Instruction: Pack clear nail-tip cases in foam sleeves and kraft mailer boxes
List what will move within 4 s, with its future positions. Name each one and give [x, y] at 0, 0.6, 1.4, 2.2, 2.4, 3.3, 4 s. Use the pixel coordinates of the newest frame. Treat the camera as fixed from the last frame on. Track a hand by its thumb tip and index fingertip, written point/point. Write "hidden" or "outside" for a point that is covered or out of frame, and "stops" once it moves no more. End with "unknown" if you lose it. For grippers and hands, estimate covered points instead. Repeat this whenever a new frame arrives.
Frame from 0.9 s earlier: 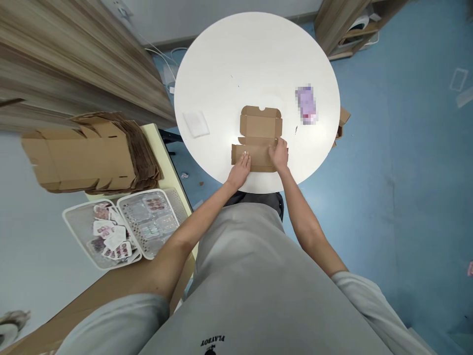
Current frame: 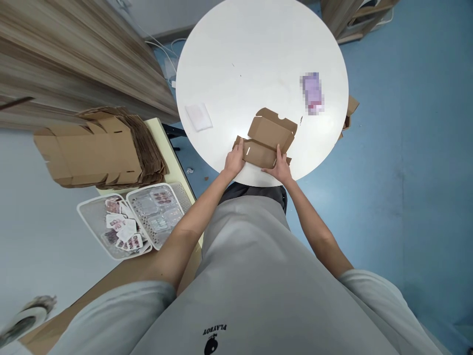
kraft mailer box: [267, 143] [266, 144] [264, 146] [262, 150] [264, 151] [267, 156] [264, 145]
left hand: [243, 158]/[242, 137] [247, 156]/[243, 139] [245, 158]/[247, 158] [246, 158]/[248, 155] [246, 158]/[248, 155] [248, 158]/[250, 156] [248, 148]/[250, 150]
right hand: [260, 169]/[278, 143] [269, 171]/[275, 145] [264, 171]/[271, 145] [272, 164]/[273, 163] [271, 163]/[271, 165] [276, 165]/[275, 169] [275, 152]/[276, 157]

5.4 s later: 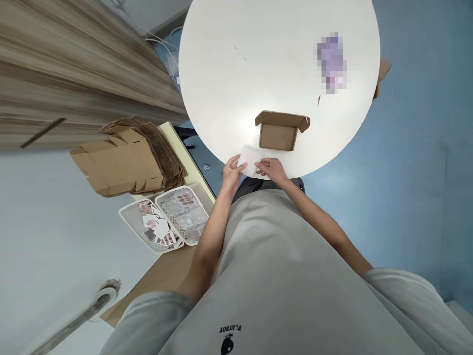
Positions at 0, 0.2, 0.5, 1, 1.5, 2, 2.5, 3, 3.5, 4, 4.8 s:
kraft mailer box: [279, 132] [279, 132] [279, 132] [279, 132] [279, 132] [278, 132] [278, 141] [275, 149] [276, 150] [275, 153] [278, 149]
nail case in white foam sleeve: [251, 161] [259, 161] [277, 140] [277, 132] [277, 135] [277, 135] hidden hidden hidden hidden hidden
left hand: [248, 162]/[242, 157] [257, 161]/[248, 157] [269, 144]/[267, 138] [272, 136]/[272, 132] [255, 137]/[253, 130] [260, 128]/[256, 112] [260, 154]/[262, 136] [255, 167]/[260, 162] [258, 162]/[259, 157] [260, 164]/[264, 167] [261, 162]/[263, 159]
right hand: [251, 161]/[257, 166] [262, 156]/[263, 159] [280, 136]/[278, 140] [284, 134]/[283, 129] [300, 137]/[304, 132] [292, 128]/[294, 116] [289, 155]/[294, 136] [289, 166]/[288, 165] [292, 162]/[289, 156] [292, 161]/[288, 159] [292, 158]/[290, 154]

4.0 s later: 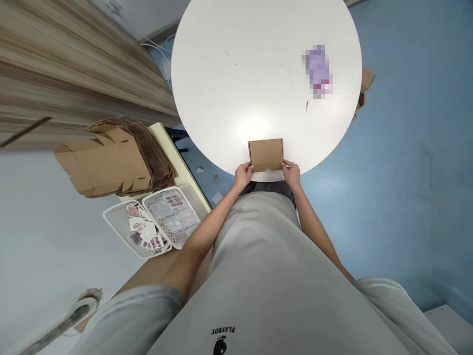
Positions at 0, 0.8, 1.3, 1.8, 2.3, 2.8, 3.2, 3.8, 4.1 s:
kraft mailer box: [266, 155] [268, 151] [269, 146] [271, 154] [270, 153] [270, 153] [271, 154] [272, 153] [303, 148]
left hand: [252, 166]/[255, 169] [253, 164]/[255, 161] [255, 153]/[255, 151] [258, 149]/[256, 152] [256, 153]/[258, 146] [257, 160]/[258, 152] [256, 159]/[254, 147] [259, 156]/[253, 154] [281, 152]/[276, 154]
right hand: [283, 163]/[279, 161] [283, 161]/[282, 156] [289, 152]/[286, 154] [288, 146]/[290, 153] [289, 148]/[288, 143] [288, 158]/[288, 146] [291, 159]/[291, 149] [286, 159]/[286, 160] [304, 152]/[313, 157]

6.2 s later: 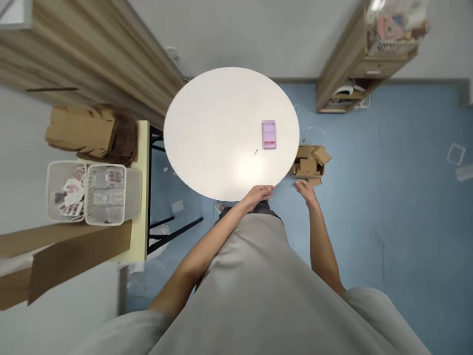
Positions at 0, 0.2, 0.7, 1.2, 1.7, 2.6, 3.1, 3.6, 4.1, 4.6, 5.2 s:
clear nail-tip case with reddish nails: [115, 177] [115, 177] [115, 177] [115, 177] [115, 180] [49, 188] outside outside outside outside [41, 233]
left hand: [274, 190]/[274, 189] [232, 183]/[236, 181] [113, 211]/[119, 205] [97, 209]/[101, 208] [112, 187]/[115, 184] [25, 201]/[53, 193] outside outside outside outside [30, 248]/[43, 219]
right hand: [296, 181]/[295, 181] [254, 170]/[257, 169] [117, 201]/[135, 193] [83, 199]/[99, 192] [113, 179]/[118, 175] [28, 177]/[45, 177] outside outside outside outside [11, 242]/[32, 209]

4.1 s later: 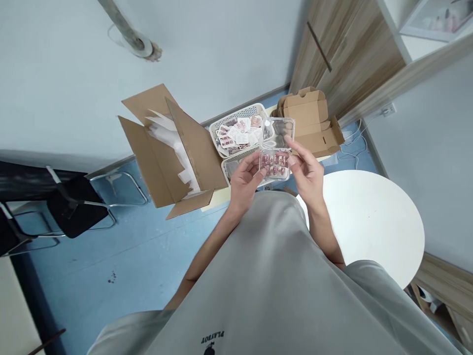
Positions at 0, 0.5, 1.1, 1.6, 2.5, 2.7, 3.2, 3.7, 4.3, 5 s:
clear nail-tip case with reddish nails: [274, 163] [265, 198] [282, 269] [319, 304] [341, 309] [339, 306] [342, 307] [336, 304] [330, 304] [336, 312]
left hand: [265, 172]/[261, 151] [254, 207]/[255, 181] [269, 281]/[282, 250] [311, 331]/[326, 296] [346, 338]/[344, 300] [344, 339]/[343, 302] [345, 339]/[349, 302] [338, 344]/[348, 328] [351, 335]/[353, 304] [353, 342]/[354, 311]
right hand: [291, 161]/[284, 141] [277, 208]/[276, 181] [284, 293]/[302, 266] [328, 330]/[351, 311] outside/[365, 315] [379, 353]/[368, 313] outside/[378, 334] [367, 352]/[357, 313] outside/[357, 309] outside/[366, 338]

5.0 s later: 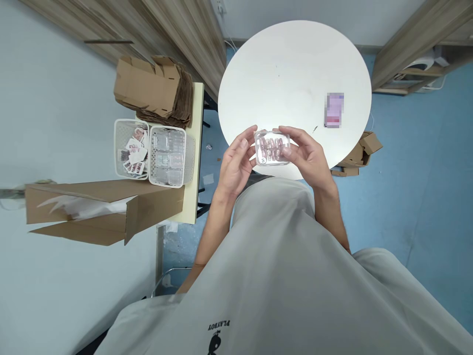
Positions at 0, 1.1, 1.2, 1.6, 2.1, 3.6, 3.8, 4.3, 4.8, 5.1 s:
clear nail-tip case with reddish nails: [272, 149] [272, 140] [272, 140] [264, 140] [260, 140] [244, 130] [244, 130] [244, 130] hidden hidden
empty white foam sleeve: hidden hidden hidden hidden hidden hidden hidden hidden [49, 212] [26, 217]
left hand: [250, 141]/[257, 128] [267, 147]/[269, 156] [266, 146]/[268, 156] [260, 146]/[260, 157] [253, 145]/[255, 157] [179, 171]/[194, 167] [139, 186]/[158, 175] [65, 241]/[74, 226] [71, 244]/[76, 231] [64, 247]/[66, 234]
right hand: [287, 149]/[275, 128] [275, 149]/[280, 157] [273, 149]/[280, 157] [265, 147]/[273, 157] [259, 146]/[266, 155] [245, 142]/[247, 141] [222, 148]/[226, 147] [53, 231]/[81, 211] [69, 228]/[77, 213] [31, 223]/[49, 210]

